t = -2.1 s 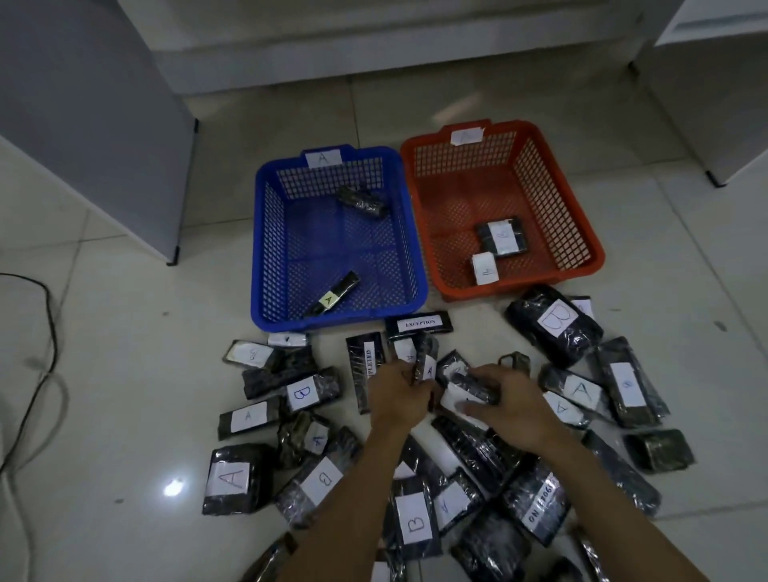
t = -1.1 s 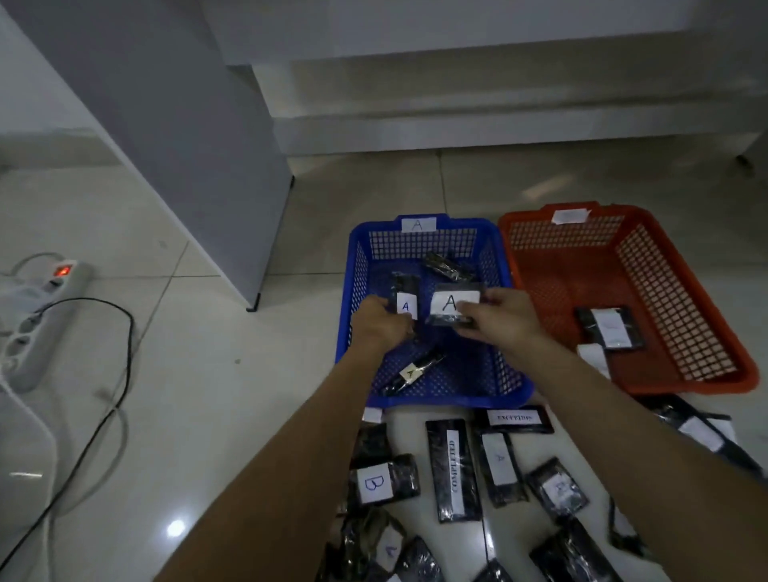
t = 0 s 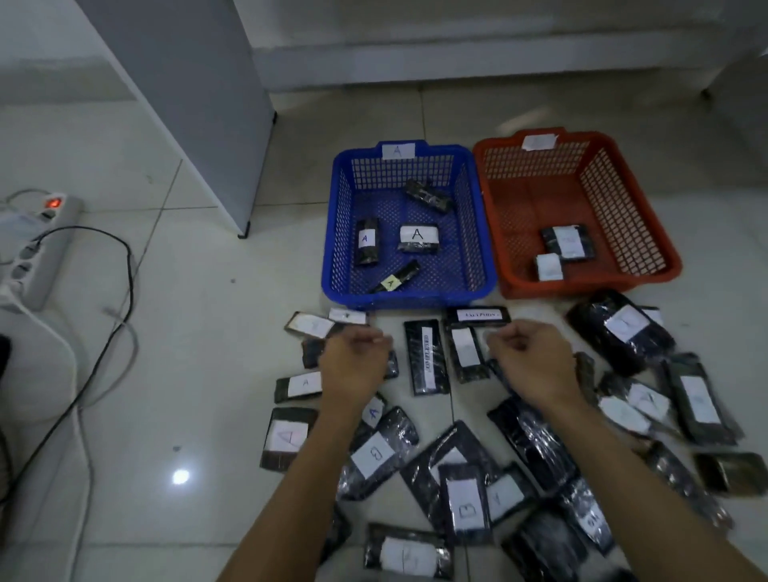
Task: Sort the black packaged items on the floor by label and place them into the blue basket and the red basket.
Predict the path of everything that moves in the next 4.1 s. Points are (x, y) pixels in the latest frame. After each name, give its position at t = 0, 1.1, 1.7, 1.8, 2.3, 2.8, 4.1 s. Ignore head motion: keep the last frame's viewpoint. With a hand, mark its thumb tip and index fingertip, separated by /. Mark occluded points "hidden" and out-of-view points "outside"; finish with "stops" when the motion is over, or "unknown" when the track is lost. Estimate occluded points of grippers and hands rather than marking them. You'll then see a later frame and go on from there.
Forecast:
long black packet labelled EXCEPTION and A: (426, 356) (404, 358) (370, 320) (366, 272) (375, 191) (373, 208) (373, 208)
slim black packet with faint A label: (466, 350) (462, 374) (486, 329) (478, 288) (418, 213) (426, 217) (426, 217)
small olive packet covered by white B label: (311, 325) (311, 325) (311, 325) (311, 325) (311, 325) (311, 325) (365, 332)
black packet with bold blue B label: (386, 365) (386, 365) (386, 365) (386, 365) (386, 365) (386, 365) (493, 356)
left hand: (391, 340)/(384, 340) (397, 384)/(386, 377) (348, 335)/(350, 320) (353, 292)/(345, 281) (377, 195)/(361, 195) (345, 215)/(344, 209) (364, 328)/(362, 322)
right hand: (487, 334)/(490, 347) (464, 393)/(471, 391) (495, 340)/(497, 321) (490, 292)/(492, 278) (424, 221)/(432, 212) (422, 257)/(426, 260) (504, 353)/(506, 343)

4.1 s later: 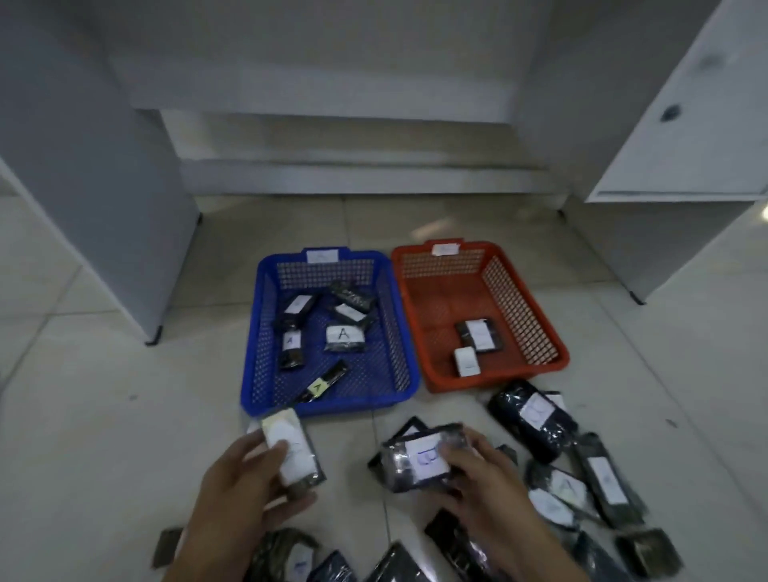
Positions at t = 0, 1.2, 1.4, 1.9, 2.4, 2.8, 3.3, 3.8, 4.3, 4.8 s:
small olive packet covered by white B label: (292, 449) (454, 327) stops
black packet with bold blue B label: (425, 457) (504, 363) stops
bulky black package with red B label: (534, 418) (534, 418) (534, 418) (534, 418) (546, 433) (580, 402) (476, 279) (468, 288) stops
long dark packet with small blue B label: (606, 480) (606, 480) (606, 480) (606, 470) (625, 466) (625, 423) (523, 310) (513, 322) stops
left hand: (290, 445)/(289, 436) (451, 318)/(444, 307) (486, 326)/(487, 322) (537, 435)/(517, 428) (562, 425)/(506, 418) (575, 393)/(542, 372) (476, 268)/(442, 262) (469, 274)/(446, 275) (490, 296)/(476, 285) (540, 418)/(538, 409)
right hand: (433, 456)/(436, 442) (518, 342)/(530, 337) (551, 346)/(563, 358) (607, 481)/(619, 478) (621, 473)/(628, 478) (634, 444)/(621, 432) (528, 316)/(537, 307) (527, 330)/(527, 319) (531, 324)/(535, 323) (632, 464)/(635, 467)

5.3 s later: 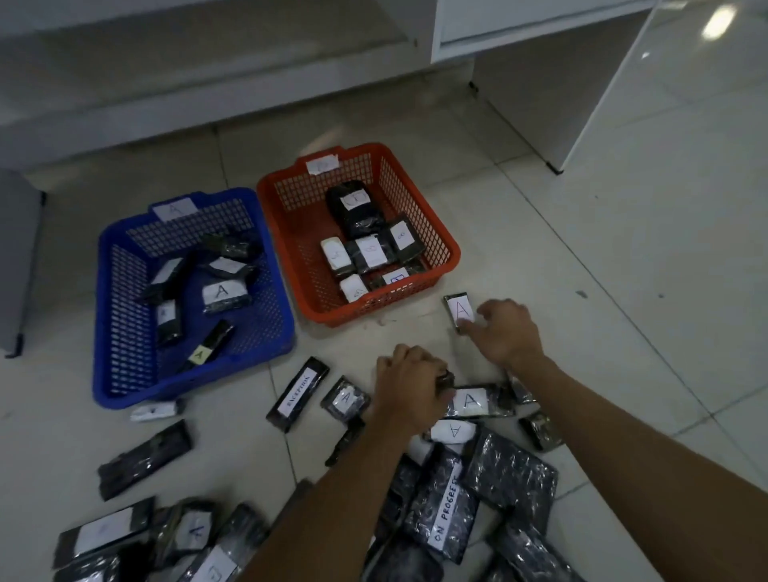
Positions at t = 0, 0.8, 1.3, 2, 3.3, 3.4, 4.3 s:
glossy dark packet with thin A label: (470, 401) (375, 379) (176, 315) (208, 337) (202, 339) stops
small packet with red A label: (460, 311) (451, 322) (236, 307) (259, 330) stops
long black packet labelled EXCEPTION and A: (298, 394) (298, 394) (298, 394) (298, 394) (260, 403) (250, 414) (182, 326)
small square black packet with A label: (346, 400) (346, 400) (346, 400) (346, 400) (334, 375) (328, 381) (218, 303)
left hand: (453, 387)/(449, 365) (374, 388)/(368, 380) (168, 324)/(166, 310) (196, 348)/(199, 329) (248, 426)/(264, 422) (238, 438)/(252, 432) (168, 329)/(164, 330)
right hand: (457, 319)/(473, 323) (444, 326)/(446, 322) (225, 320)/(237, 293) (267, 321)/(261, 313) (328, 390)/(333, 388) (321, 396)/(324, 392) (216, 305)/(230, 285)

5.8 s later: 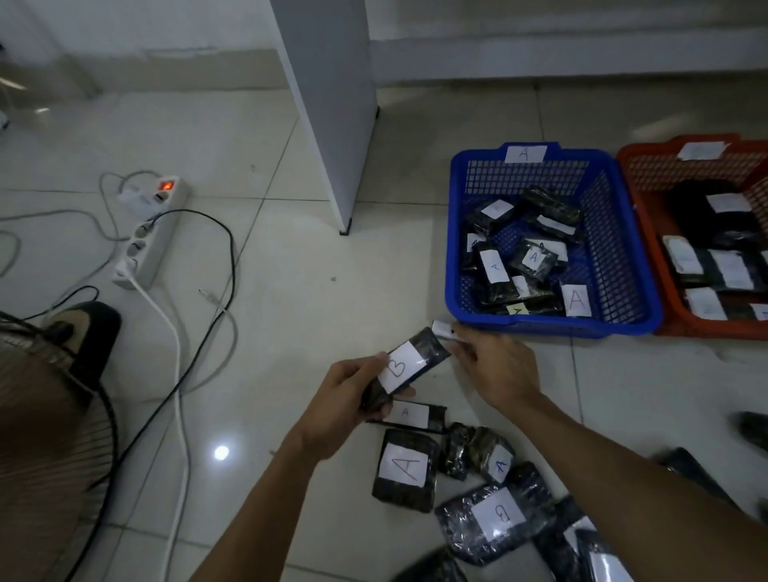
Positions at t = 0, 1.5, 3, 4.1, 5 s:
long black packet with B label on one side: (402, 366) (660, 315) (648, 231) stops
flat oblong black packet with A label: (409, 414) (409, 414) (409, 414) (511, 296) (511, 302)
small olive bundle with blue A label: (494, 457) (494, 457) (494, 457) (607, 310) (573, 301)
left hand: (384, 356)/(405, 372) (610, 331)/(602, 314) (445, 438)/(445, 403) (488, 296)/(488, 284) (526, 354)/(521, 315)
right hand: (453, 339)/(452, 326) (724, 320)/(706, 309) (558, 468)/(554, 432) (629, 309)/(629, 293) (661, 376)/(652, 341)

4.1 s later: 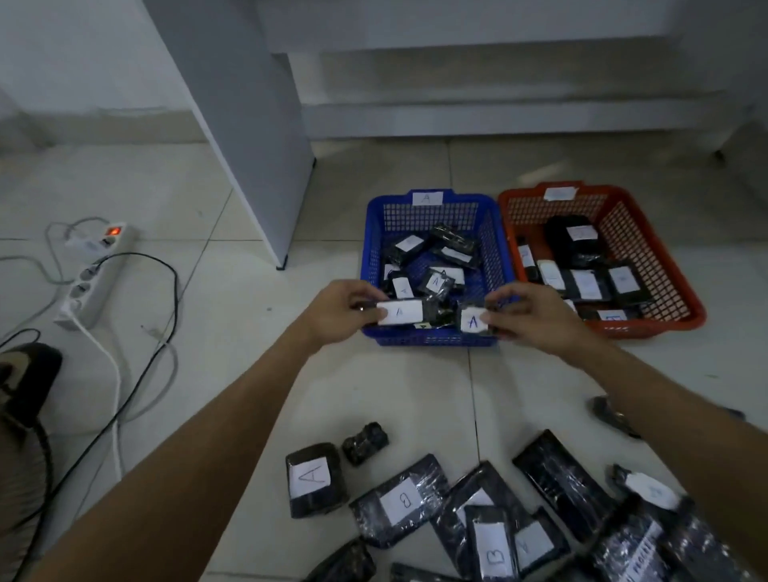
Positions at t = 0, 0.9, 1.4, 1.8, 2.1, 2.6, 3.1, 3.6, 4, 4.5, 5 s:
shiny wide black packet with B label: (401, 500) (401, 500) (401, 500) (415, 504) (418, 487) (424, 486) (450, 469) (571, 270) (556, 299) (547, 296) (547, 296)
flat rectangular black packet with B label: (493, 548) (493, 548) (493, 548) (494, 550) (487, 538) (524, 506) (574, 491) (635, 273) (592, 294) stops
small dark wrapped block with B label: (612, 415) (612, 415) (612, 415) (612, 415) (612, 415) (612, 415) (612, 415) (612, 415) (612, 415) (612, 415) (627, 421)
left hand: (382, 313)/(383, 304) (413, 357)/(412, 327) outside/(425, 553) (414, 552)/(406, 507) (413, 518)/(399, 466) (418, 498)/(413, 493) (453, 493)/(427, 452) (563, 273)/(561, 259) (549, 288)/(538, 278) (622, 361)/(619, 366) (632, 436)/(622, 403)
right hand: (484, 317)/(486, 305) (509, 366)/(507, 341) outside outside (488, 558)/(520, 524) (527, 521)/(528, 519) (570, 509)/(589, 488) (640, 284)/(652, 272) (606, 297)/(625, 293) (697, 343)/(705, 353) (729, 581)/(722, 544)

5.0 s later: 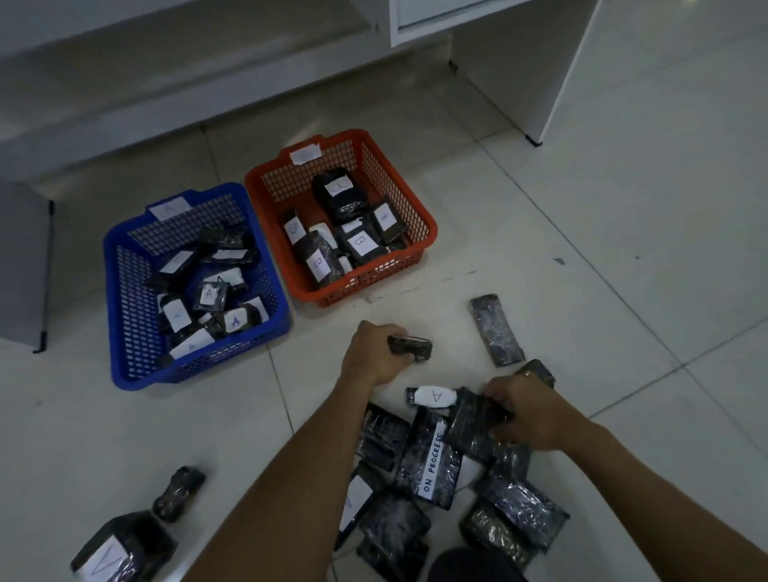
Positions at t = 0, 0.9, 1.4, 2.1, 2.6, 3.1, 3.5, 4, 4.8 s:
small dark wrapped block with B label: (409, 347) (345, 377) (306, 354) (259, 285) (356, 197) (362, 186) (368, 188) stops
large flat black package with B label: (482, 426) (438, 367) (395, 307) (300, 206) stops
slim packet with oval white A label: (433, 396) (433, 396) (433, 396) (433, 396) (433, 396) (433, 396) (433, 396) (412, 362) (365, 354)
square olive packet with green A label: (536, 373) (536, 373) (536, 373) (536, 373) (536, 373) (536, 373) (536, 373) (518, 374) (436, 336)
left hand: (413, 358)/(404, 332) (370, 408)/(352, 371) (309, 366)/(304, 348) (265, 298)/(254, 286) (310, 259)/(296, 242) (299, 279)/(282, 255) (306, 287)/(294, 269) (430, 382)/(405, 354) (371, 362)/(360, 351)
right hand: (497, 441)/(486, 415) (468, 412)/(443, 375) (395, 333)/(427, 278) (311, 198)/(334, 191) (365, 207)/(367, 205) (361, 199)/(373, 203) (409, 212)/(428, 213) (501, 407)/(536, 360) (444, 319)/(416, 334)

